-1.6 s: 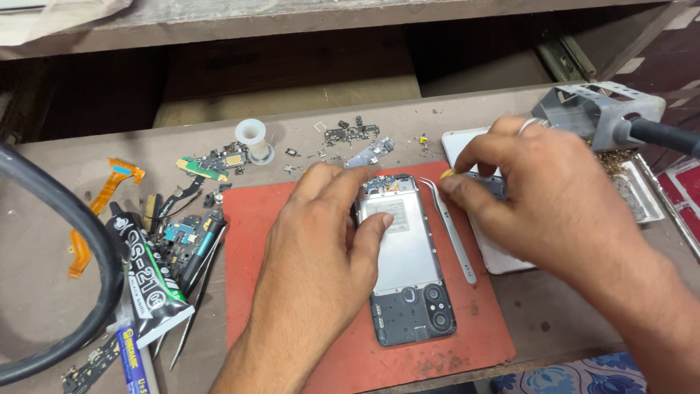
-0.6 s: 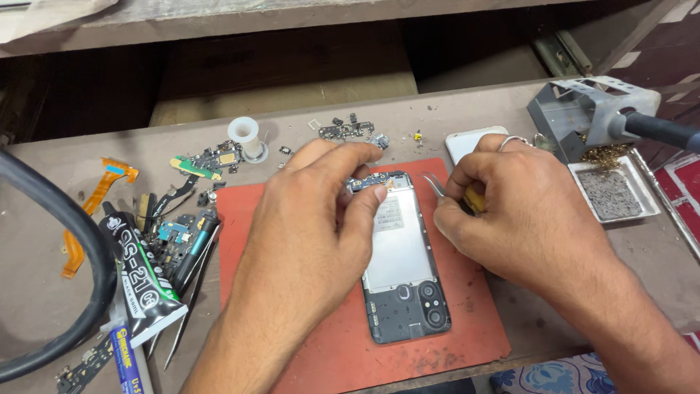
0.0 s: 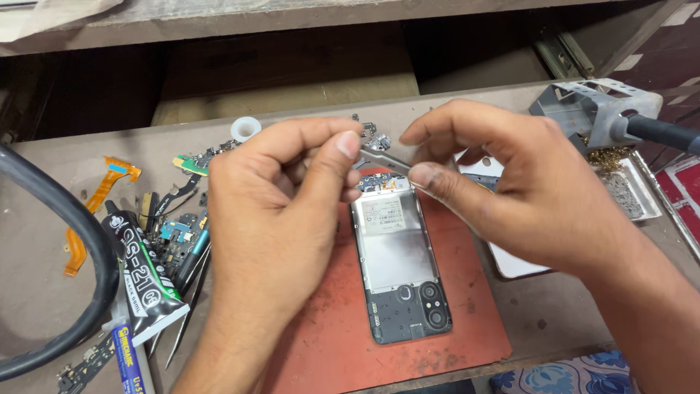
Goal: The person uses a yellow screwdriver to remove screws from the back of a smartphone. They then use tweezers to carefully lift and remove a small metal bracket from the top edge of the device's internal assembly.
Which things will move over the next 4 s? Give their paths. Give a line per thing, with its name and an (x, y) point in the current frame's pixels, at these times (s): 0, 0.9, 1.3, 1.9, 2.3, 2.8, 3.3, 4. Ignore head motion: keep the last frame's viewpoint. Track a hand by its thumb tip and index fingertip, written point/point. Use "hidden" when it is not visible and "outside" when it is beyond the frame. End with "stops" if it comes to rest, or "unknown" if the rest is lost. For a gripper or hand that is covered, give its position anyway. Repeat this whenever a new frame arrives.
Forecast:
curved metal tweezers: (421, 181) (387, 117) (385, 124) (385, 126) (385, 127) (387, 127) (387, 126) (408, 114)
left hand: (350, 133)/(361, 125) (342, 190)/(339, 169) (365, 216)/(348, 183) (363, 216)/(348, 181) (365, 217)/(355, 182) (368, 213)/(359, 184) (363, 214)/(356, 186) (363, 215)/(352, 186)
right hand: (413, 175)/(408, 141) (385, 128)/(379, 116) (384, 132)/(377, 126) (384, 135)/(378, 130) (387, 135)/(382, 133) (387, 134)/(383, 134) (387, 134)/(383, 134) (402, 102)/(397, 112)

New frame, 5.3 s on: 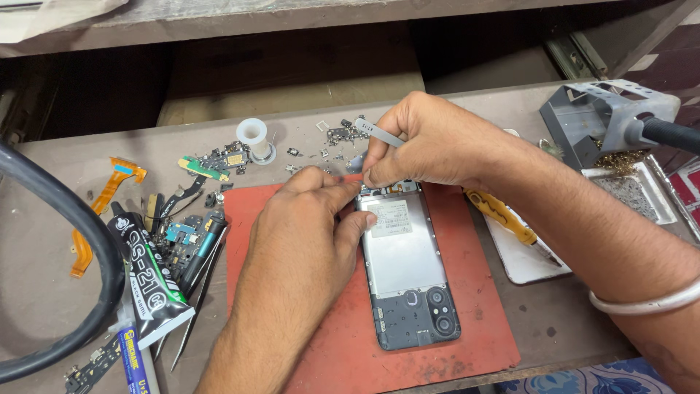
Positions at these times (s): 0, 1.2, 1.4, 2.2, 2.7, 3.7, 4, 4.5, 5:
left hand: (369, 220)/(359, 198) (370, 222)/(357, 188) (369, 222)/(352, 191) (372, 224)/(354, 194) (370, 219)/(336, 189) (352, 187)/(342, 192) (345, 194)/(343, 191) (345, 192)/(343, 187) (342, 198)/(342, 195)

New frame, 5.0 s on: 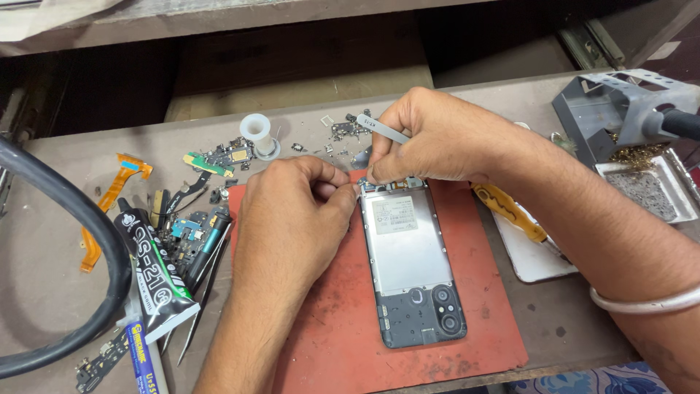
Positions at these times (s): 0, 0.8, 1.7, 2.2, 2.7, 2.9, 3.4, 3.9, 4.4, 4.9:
curved metal tweezers: (396, 136) (397, 137) (397, 138) (399, 164) (384, 167) (386, 168) (396, 168) (408, 165) (395, 169) (396, 168)
left hand: (343, 194)/(343, 191) (344, 185)/(342, 189) (345, 194)/(343, 184) (342, 200)/(348, 178) (340, 210)/(348, 183) (326, 204)/(344, 182) (317, 202)/(329, 194) (332, 202)/(328, 196) (336, 212)/(341, 179) (330, 206)/(345, 195)
right hand: (374, 179)/(380, 175) (376, 180)/(382, 176) (374, 180)/(381, 175) (380, 224)/(381, 184) (373, 231)/(379, 188) (385, 225)/(389, 188) (385, 218)/(394, 189) (392, 215)/(401, 187) (387, 219)/(394, 191) (381, 218)/(393, 192)

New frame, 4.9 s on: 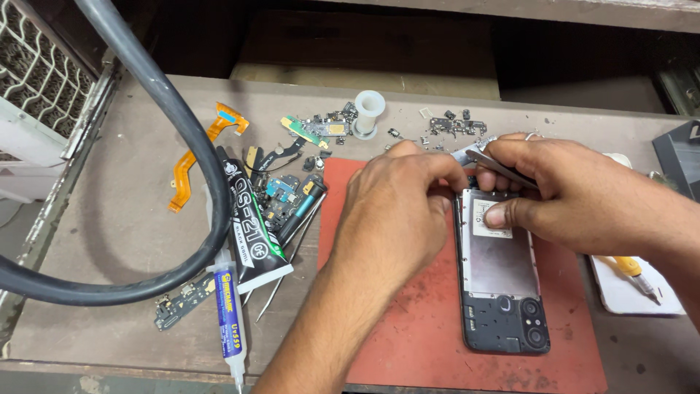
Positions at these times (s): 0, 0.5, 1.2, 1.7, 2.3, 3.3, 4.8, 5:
curved metal tweezers: (507, 172) (507, 174) (506, 173) (508, 175) (642, 167) (608, 161) (561, 164) (558, 165)
black plastic phone end cover: hidden hidden hidden hidden (615, 220) (565, 171) (502, 181) (502, 183)
left hand: (439, 196)/(456, 188) (442, 204)/(453, 196) (449, 187)/(446, 181) (455, 181)/(449, 181) (451, 170)/(452, 162) (452, 169)/(465, 158) (455, 185)/(477, 158) (456, 187)/(481, 158)
right hand: (479, 219)/(496, 195) (481, 218)/(501, 196) (483, 220)/(499, 199) (476, 225)/(495, 191) (598, 174)/(592, 176) (558, 194)/(559, 149) (528, 181)/(514, 170) (529, 181)/(514, 172)

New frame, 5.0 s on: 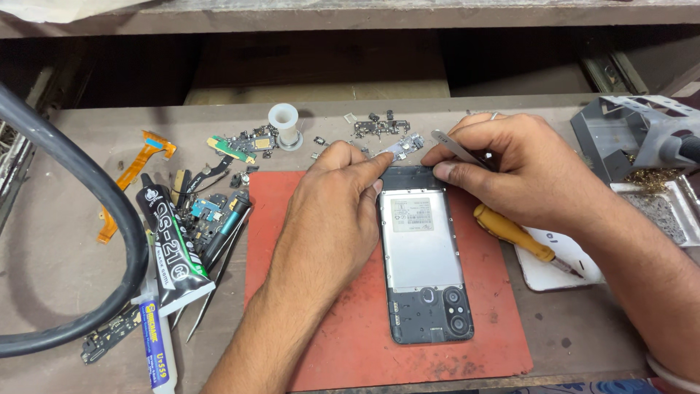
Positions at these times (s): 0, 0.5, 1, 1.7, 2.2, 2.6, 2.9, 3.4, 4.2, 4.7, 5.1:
opened smartphone: (423, 255) (423, 255) (425, 259) (424, 266) (428, 267) (424, 270) (428, 267) (452, 212) (473, 211) (477, 216) (476, 209)
curved metal tweezers: (465, 155) (462, 159) (458, 166) (449, 169) (453, 169) (449, 171) (458, 169) (571, 109) (645, 165) (648, 197) (602, 201)
black plastic phone end cover: (412, 178) (412, 182) (409, 184) (410, 190) (412, 191) (408, 192) (410, 187) (479, 149) (504, 178) (502, 191) (497, 179)
left hand: (369, 187)/(391, 157) (371, 185)/(389, 167) (399, 201)/(391, 172) (394, 210)/(371, 184) (428, 259)/(381, 196) (427, 259)/(373, 193) (434, 255)/(386, 172) (445, 134)/(456, 134) (502, 176)/(498, 168) (490, 185)/(491, 176) (490, 174)/(485, 155)
right hand: (441, 173)/(429, 166) (437, 179)/(426, 171) (433, 183)/(425, 173) (428, 185)/(432, 170) (422, 201)/(434, 178) (422, 203)/(428, 175) (436, 185)/(429, 186) (524, 158)/(505, 141) (547, 190)/(531, 168) (556, 211)/(539, 175) (534, 212)/(527, 173)

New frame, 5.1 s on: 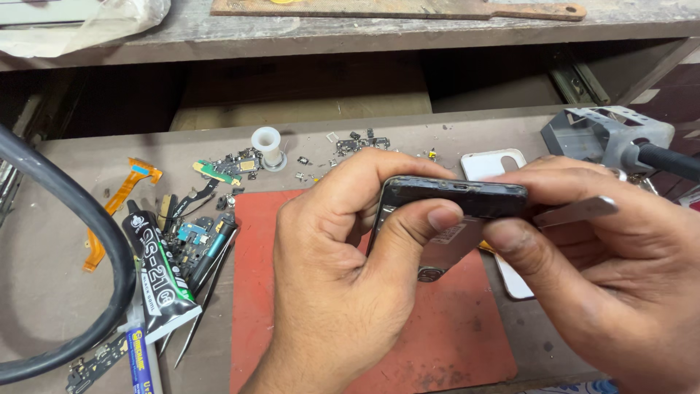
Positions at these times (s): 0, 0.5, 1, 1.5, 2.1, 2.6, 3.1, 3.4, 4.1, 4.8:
opened smartphone: (446, 227) (451, 213) (400, 189) (385, 204) (431, 247) (437, 247) (434, 238) stops
curved metal tweezers: (558, 216) (579, 204) (541, 223) (517, 235) (526, 212) (496, 259) (484, 258) (472, 233) (447, 181) (453, 188)
black plastic phone end cover: (462, 199) (471, 179) (417, 146) (320, 188) (364, 228) (374, 233) (363, 221) (360, 229) (357, 239) (357, 239)
yellow screwdriver: (491, 247) (491, 247) (491, 247) (517, 229) (526, 209) (502, 190) (502, 190) (502, 190) (502, 190) (528, 199)
left hand: (453, 196)/(448, 178) (436, 187)/(442, 152) (391, 155)/(390, 115) (338, 196)/(323, 129) (388, 235)/(355, 181) (399, 266)/(378, 190) (392, 270)/(378, 221) (390, 277)/(375, 232) (384, 267)/(381, 232) (378, 272)/(377, 234)
right hand: (500, 227)/(491, 191) (506, 216)/(506, 189) (528, 188)/(518, 175) (500, 239)/(489, 202) (512, 220)/(503, 181) (453, 292)/(464, 222) (453, 279)/(437, 204) (470, 244)/(473, 163) (458, 187)/(452, 174) (531, 205)/(509, 163)

